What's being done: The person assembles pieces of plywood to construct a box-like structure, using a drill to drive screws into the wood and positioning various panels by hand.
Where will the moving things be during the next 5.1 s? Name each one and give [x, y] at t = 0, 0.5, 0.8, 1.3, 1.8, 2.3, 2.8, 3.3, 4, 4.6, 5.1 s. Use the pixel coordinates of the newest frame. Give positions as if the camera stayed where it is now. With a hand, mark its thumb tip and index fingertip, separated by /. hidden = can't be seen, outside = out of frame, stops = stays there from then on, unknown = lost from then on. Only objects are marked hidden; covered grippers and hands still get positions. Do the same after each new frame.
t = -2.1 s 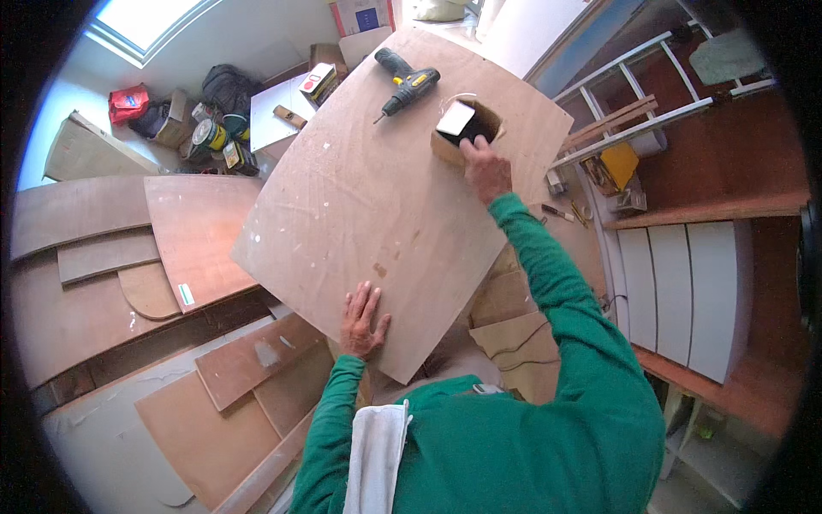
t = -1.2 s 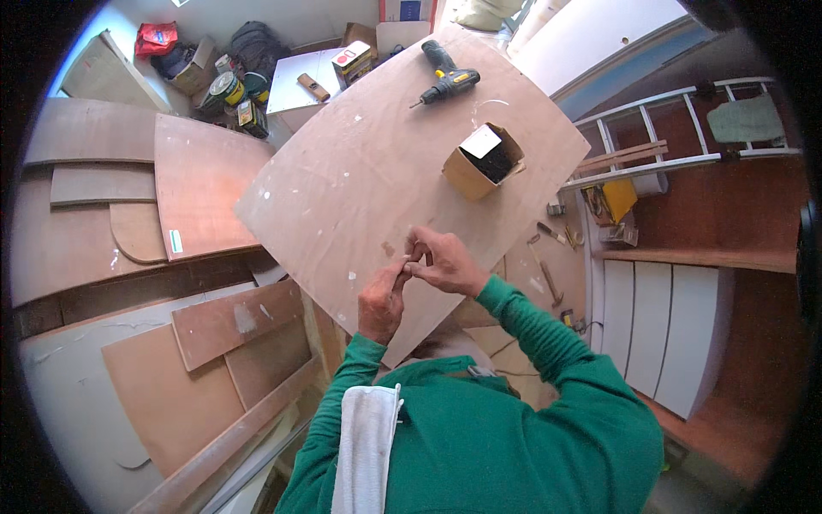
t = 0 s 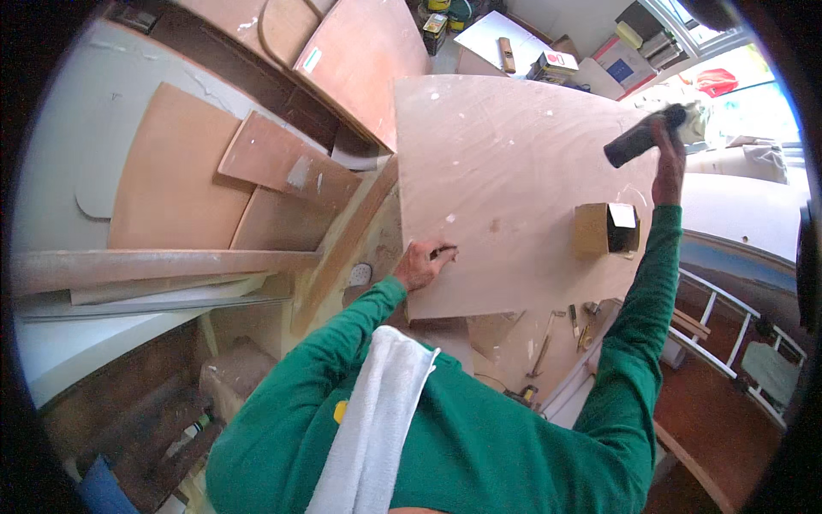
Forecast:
grey and yellow cordless drill: [652, 130] [511, 386] [417, 389] [370, 396] [390, 409] [386, 407] [386, 403] [411, 396] [436, 345] [432, 340] [429, 341]
black screw: [447, 248] [329, 247] [322, 254] [416, 272] [436, 289] [429, 320] [417, 328] [418, 329] [424, 296] stops
left hand: [453, 252]/[453, 251] [327, 238]/[332, 229] [319, 246]/[324, 242] [411, 262]/[417, 259] [433, 275]/[438, 278] [432, 307]/[431, 310] [421, 315]/[414, 315] [418, 319]/[421, 322] [422, 293]/[427, 292] [419, 294]/[425, 296] [415, 296]/[421, 300]
right hand: [663, 123]/[655, 115] [567, 380]/[527, 367] [445, 401]/[432, 386] [388, 402]/[366, 388] [380, 396]/[383, 391] [370, 390]/[371, 388] [368, 385]/[374, 383] [387, 387]/[404, 385] [406, 350]/[421, 362] stops

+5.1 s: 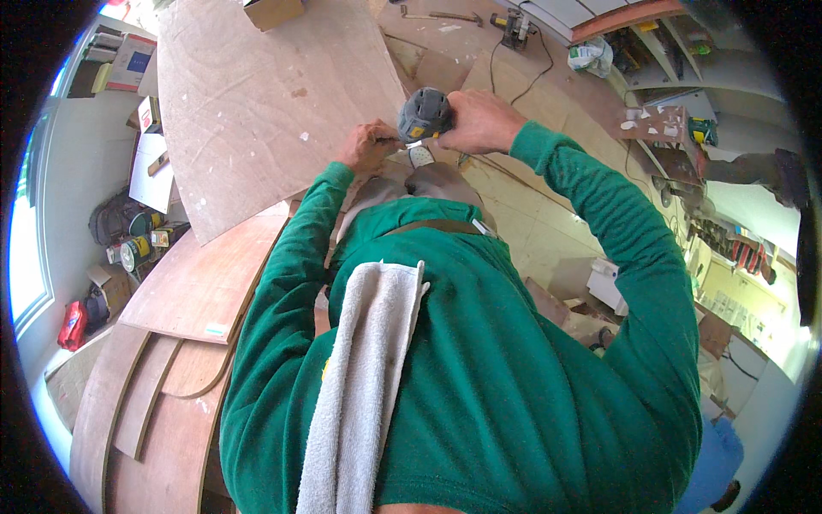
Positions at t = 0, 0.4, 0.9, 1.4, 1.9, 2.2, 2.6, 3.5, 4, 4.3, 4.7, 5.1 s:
grey and yellow cordless drill: [425, 114] [424, 118] [422, 121] [425, 121] [435, 121] [437, 122] [436, 127] [434, 136] [434, 127] [466, 99] [487, 87] [497, 71]
left hand: [397, 147]/[400, 140] [397, 147]/[400, 140] [398, 149]/[401, 140] [394, 156]/[396, 128] [399, 156]/[401, 129] [399, 155]/[402, 131] [404, 157]/[404, 133] [406, 152]/[406, 134] [395, 149]/[399, 126] [395, 163]/[403, 148] [371, 115]/[374, 107] outside
right hand: [448, 141]/[454, 125] [446, 144]/[454, 126] [446, 143]/[453, 128] [446, 142]/[447, 124] [453, 139]/[445, 121] [455, 138]/[446, 121] [457, 137]/[453, 124] [456, 136]/[445, 127] [454, 129]/[444, 116] [473, 120]/[476, 107] [487, 107]/[489, 98] [498, 88]/[498, 84]

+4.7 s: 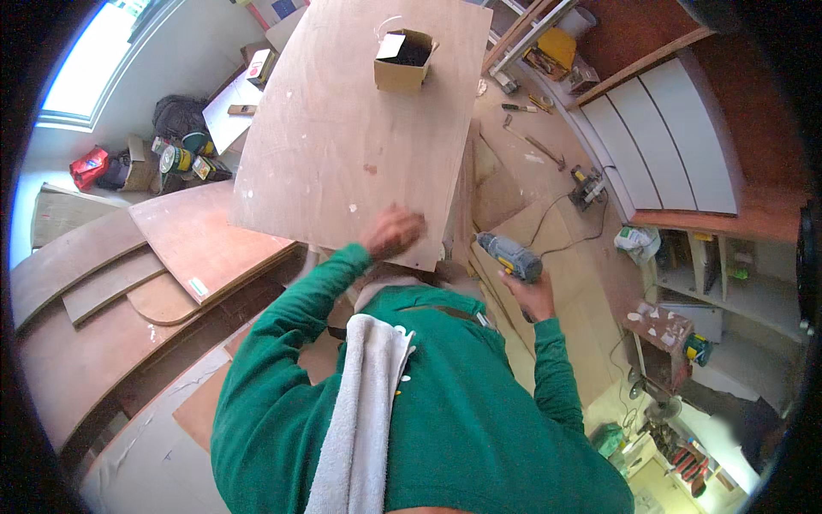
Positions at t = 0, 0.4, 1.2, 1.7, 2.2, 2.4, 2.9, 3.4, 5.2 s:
grey and yellow cordless drill: [511, 257] [527, 248] [524, 206] [375, 188] [310, 198] [288, 199] [231, 197] [220, 198] [227, 191]
black screw: hidden hidden [383, 90] [310, 207] [273, 218] [272, 213] [245, 214] stops
left hand: [411, 226]/[417, 221] [403, 57]/[407, 55] [386, 93]/[390, 91] [299, 215]/[300, 205] [265, 222]/[269, 215] [264, 215]/[269, 208] [245, 214]/[247, 207] stops
right hand: [500, 275]/[508, 266] [518, 265]/[522, 259] [514, 228]/[516, 223] [378, 222]/[376, 210] [311, 228]/[316, 215] [292, 222]/[294, 208] [235, 213]/[239, 199] [224, 212]/[226, 199] [233, 208]/[236, 195]

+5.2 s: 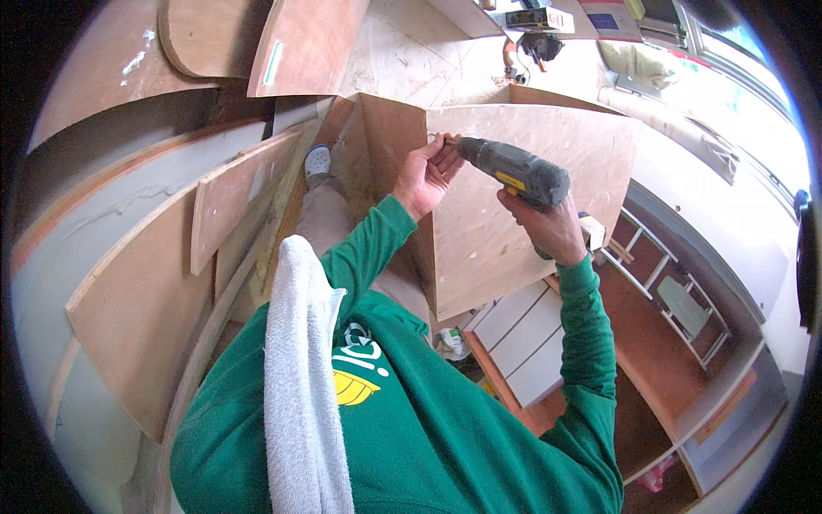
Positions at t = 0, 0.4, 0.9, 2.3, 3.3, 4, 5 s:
grey and yellow cordless drill: [518, 171] [510, 169] [507, 167] [510, 170] [504, 172] [506, 170] [495, 170]
left hand: [438, 136]/[446, 136] [437, 132]/[445, 133] [438, 129]/[447, 133] [416, 120]/[427, 108] [433, 131]/[423, 110] [423, 128]/[432, 114] [417, 120]/[433, 111]

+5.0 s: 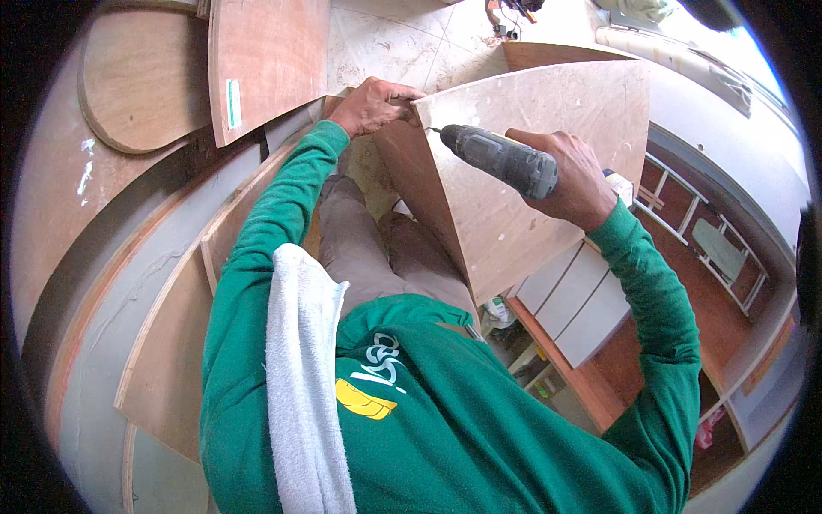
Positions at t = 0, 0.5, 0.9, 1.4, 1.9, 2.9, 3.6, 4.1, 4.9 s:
grey and yellow cordless drill: [503, 159] [495, 157] [488, 155] [507, 170] [528, 278] [510, 316] [529, 324] [535, 328] [541, 327]
black screw: hidden hidden hidden hidden hidden hidden [569, 254] [507, 288] [492, 274]
left hand: [408, 113]/[424, 99] [408, 113]/[426, 99] [407, 110]/[423, 97] [420, 119]/[418, 87] [410, 91]/[411, 55] [608, 184]/[603, 180] [564, 257]/[563, 249] [508, 289]/[511, 289] [490, 276]/[500, 273]
right hand: [527, 180]/[517, 160] [522, 171]/[509, 154] [508, 166]/[502, 148] [517, 190]/[516, 168] [517, 290]/[520, 281] [501, 324]/[499, 316] [518, 330]/[515, 326] [522, 342]/[523, 330] [530, 341]/[536, 331]

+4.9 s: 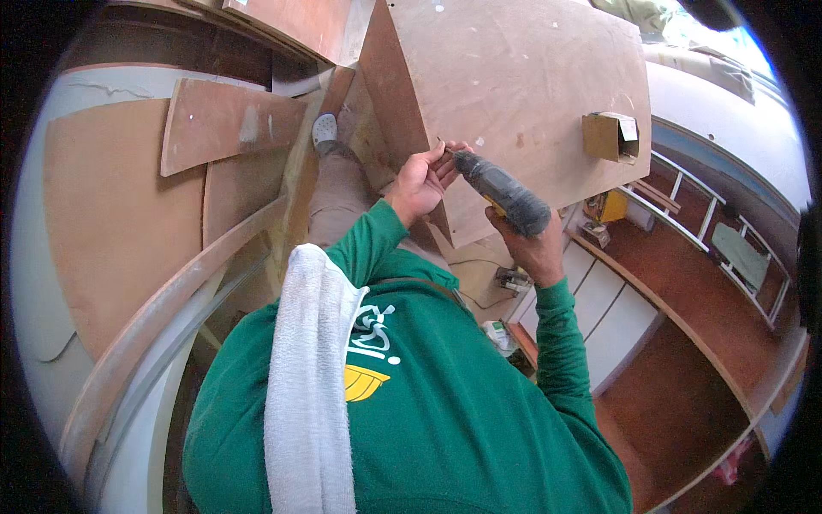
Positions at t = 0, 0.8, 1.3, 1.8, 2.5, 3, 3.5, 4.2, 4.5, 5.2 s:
grey and yellow cordless drill: [506, 194] [503, 173] [500, 165] [501, 160] [495, 157] [493, 148] [489, 145] [479, 144] [476, 148] [524, 246]
left hand: [441, 144]/[454, 144] [438, 143]/[450, 138] [434, 138]/[447, 134] [437, 134]/[451, 132] [435, 131]/[448, 130] [441, 158]/[418, 136] [439, 160]/[426, 143] [440, 160]/[427, 144] [438, 161]/[426, 144] [421, 146]/[412, 121]
right hand: [490, 213]/[501, 209] [490, 194]/[505, 189] [490, 186]/[503, 180] [491, 182]/[504, 172] [489, 179]/[500, 167] [495, 171]/[505, 159] [504, 163]/[494, 141] [502, 157]/[490, 140] [498, 155]/[487, 140] [511, 257]/[523, 249]

